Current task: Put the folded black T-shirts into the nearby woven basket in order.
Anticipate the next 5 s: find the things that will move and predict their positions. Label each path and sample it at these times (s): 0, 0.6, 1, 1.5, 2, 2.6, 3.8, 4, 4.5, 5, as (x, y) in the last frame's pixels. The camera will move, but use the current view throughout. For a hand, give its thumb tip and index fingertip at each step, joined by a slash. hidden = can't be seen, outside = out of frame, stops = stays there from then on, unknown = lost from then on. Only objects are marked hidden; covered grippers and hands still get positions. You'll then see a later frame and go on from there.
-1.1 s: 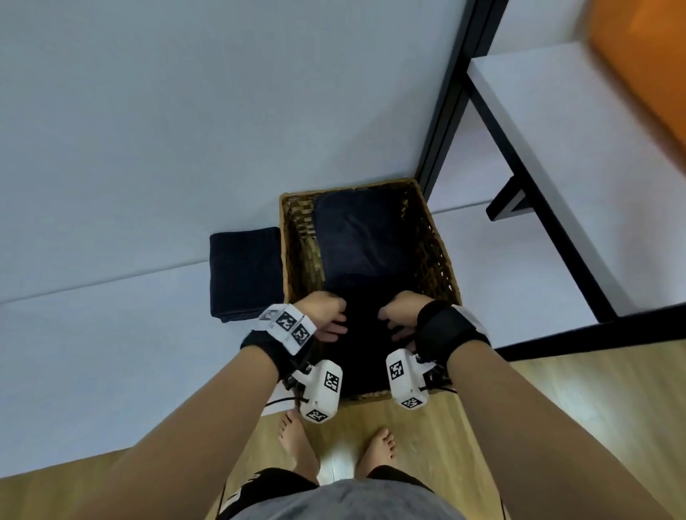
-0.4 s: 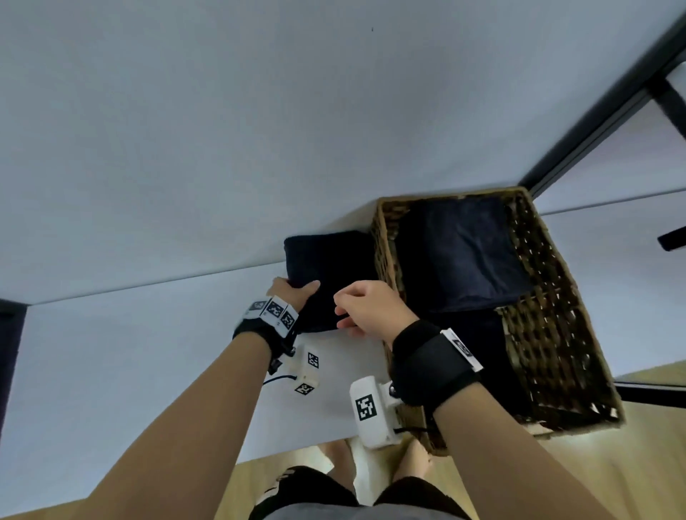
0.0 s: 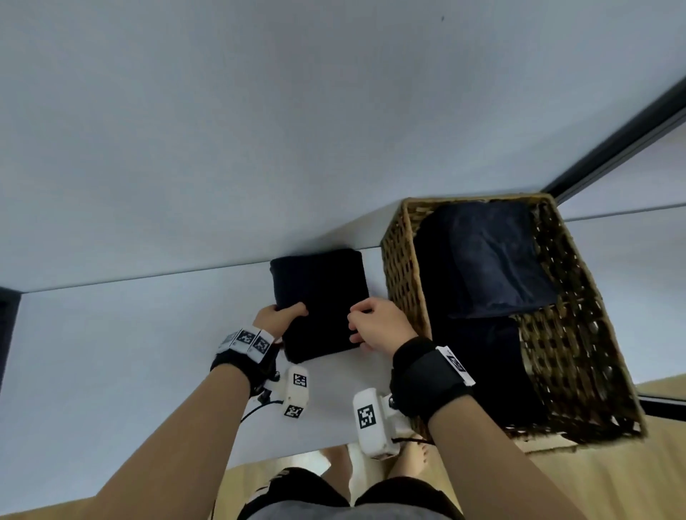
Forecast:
folded black T-shirt: (320, 301) (284, 336) (317, 295) (555, 363) (509, 359) (505, 366) (496, 380) stops
folded black T-shirt: hidden hidden (328, 350) (328, 350) (328, 350) (328, 350) (304, 328) (303, 325) (297, 351) (427, 322)
left hand: (309, 312)/(298, 316) (256, 356)/(255, 346) (301, 320)/(302, 295) (583, 379)/(535, 371) (516, 366)/(471, 367) (488, 350)/(474, 336) (267, 338)/(266, 340) (270, 324)/(250, 317) (275, 341)/(268, 347) (399, 314)/(370, 273)
right hand: (350, 312)/(347, 310) (276, 337)/(292, 334) (320, 304)/(340, 272) (600, 337)/(573, 329) (537, 351)/(539, 323) (526, 367)/(515, 325) (334, 326)/(340, 331) (328, 317)/(347, 311) (297, 350)/(313, 348) (457, 328)/(490, 255)

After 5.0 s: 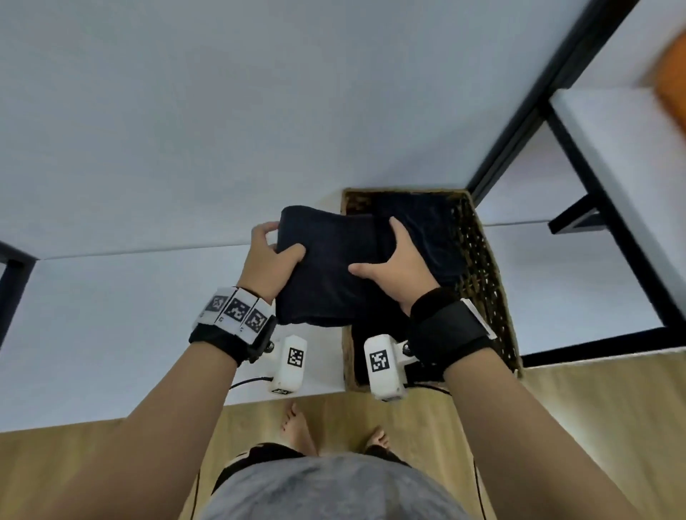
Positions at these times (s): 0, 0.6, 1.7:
folded black T-shirt: (330, 266) (429, 339) (420, 329)
left hand: (300, 251)/(287, 225) (409, 329)/(404, 302) (408, 333)/(402, 284)
right hand: (348, 267)/(387, 221) (451, 331)/(448, 315) (442, 340)/(439, 293)

